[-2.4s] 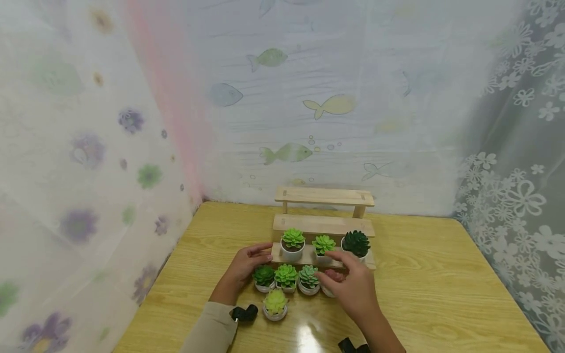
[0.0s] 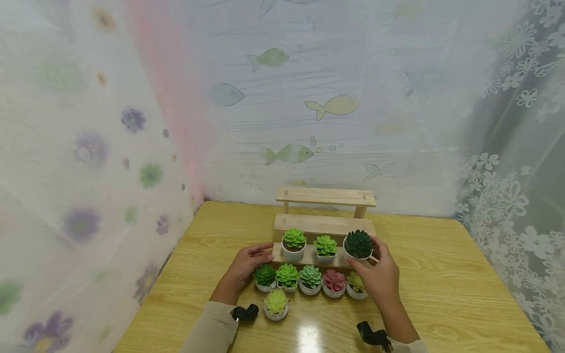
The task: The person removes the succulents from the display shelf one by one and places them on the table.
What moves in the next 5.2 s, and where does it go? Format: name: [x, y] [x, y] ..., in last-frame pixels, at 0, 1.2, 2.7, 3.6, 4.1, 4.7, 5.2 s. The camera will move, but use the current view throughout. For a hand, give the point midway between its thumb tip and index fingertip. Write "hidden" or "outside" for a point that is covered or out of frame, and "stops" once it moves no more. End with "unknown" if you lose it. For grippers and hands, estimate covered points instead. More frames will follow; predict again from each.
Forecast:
dark green succulent in round white pot: [358, 246] [335, 266] [307, 297] [305, 303] stops
right hand: [355, 247] [331, 264] [304, 297] [301, 303] [303, 304] [309, 303] [319, 292]

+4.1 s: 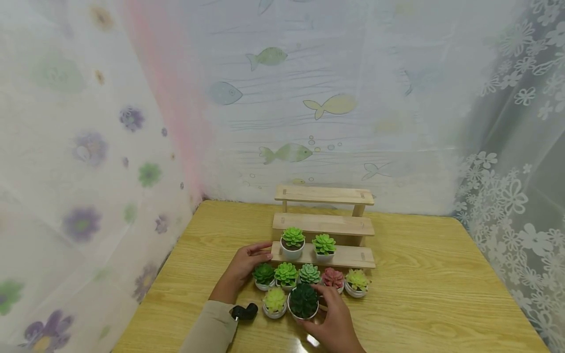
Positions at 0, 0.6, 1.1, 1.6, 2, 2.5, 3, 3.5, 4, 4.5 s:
right hand: [302, 303] [307, 302] [318, 291] [329, 263] [330, 252] [327, 248] [322, 248] [322, 249] [323, 248] [326, 254]

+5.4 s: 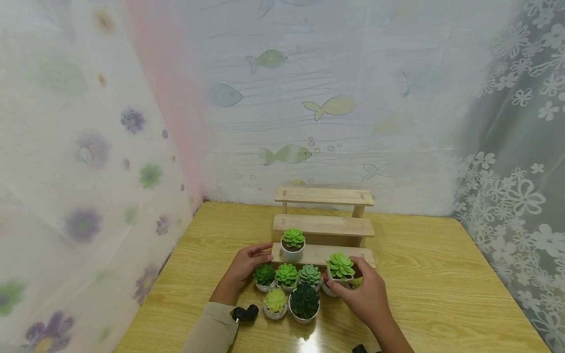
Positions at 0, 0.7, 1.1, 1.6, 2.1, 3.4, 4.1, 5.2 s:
light green succulent in angular white pot: [340, 269] [340, 290] [338, 299] [335, 305] stops
right hand: [333, 270] [336, 291] [332, 301] [331, 307] [328, 310] [338, 308] [335, 266] [293, 244]

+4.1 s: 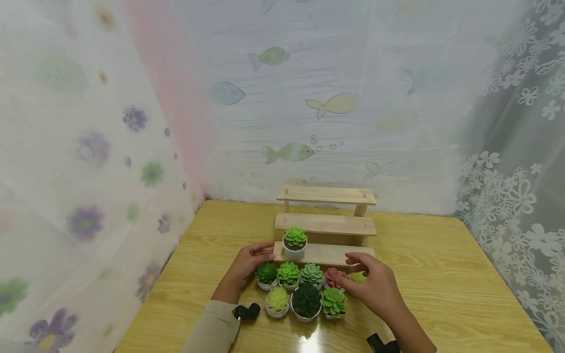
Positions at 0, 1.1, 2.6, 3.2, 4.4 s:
bright green succulent in round white pot: [295, 243] [295, 242] [313, 239] [336, 260] [368, 293]
right hand: [337, 265] [295, 243] [310, 239] [333, 259] [363, 294]

